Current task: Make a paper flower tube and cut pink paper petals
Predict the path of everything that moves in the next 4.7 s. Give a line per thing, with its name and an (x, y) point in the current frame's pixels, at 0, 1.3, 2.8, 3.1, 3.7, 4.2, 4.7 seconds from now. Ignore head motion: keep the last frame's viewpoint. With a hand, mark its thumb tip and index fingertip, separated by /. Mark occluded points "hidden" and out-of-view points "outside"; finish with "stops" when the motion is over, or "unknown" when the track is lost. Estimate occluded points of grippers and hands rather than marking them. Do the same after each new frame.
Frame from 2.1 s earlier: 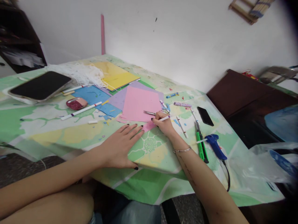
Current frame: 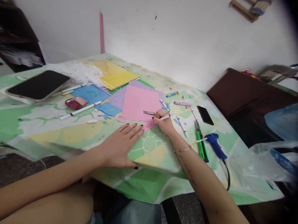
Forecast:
left hand: (137, 168)/(144, 132) (137, 168)/(144, 132) (145, 123)/(148, 126) (145, 123)/(149, 125) stops

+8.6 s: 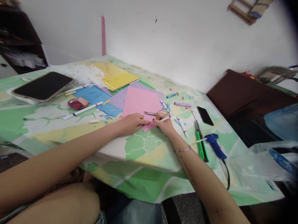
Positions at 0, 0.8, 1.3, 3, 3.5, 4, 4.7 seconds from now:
white marker with purple band: (164, 119) (165, 118) (164, 119) (166, 121) (166, 120) (170, 119) (165, 119)
right hand: (155, 121)/(160, 123) (155, 120)/(160, 123) (154, 121)/(160, 123) (158, 117)/(157, 115) (157, 113)/(157, 121) (163, 109)/(156, 115) (155, 118)/(161, 123)

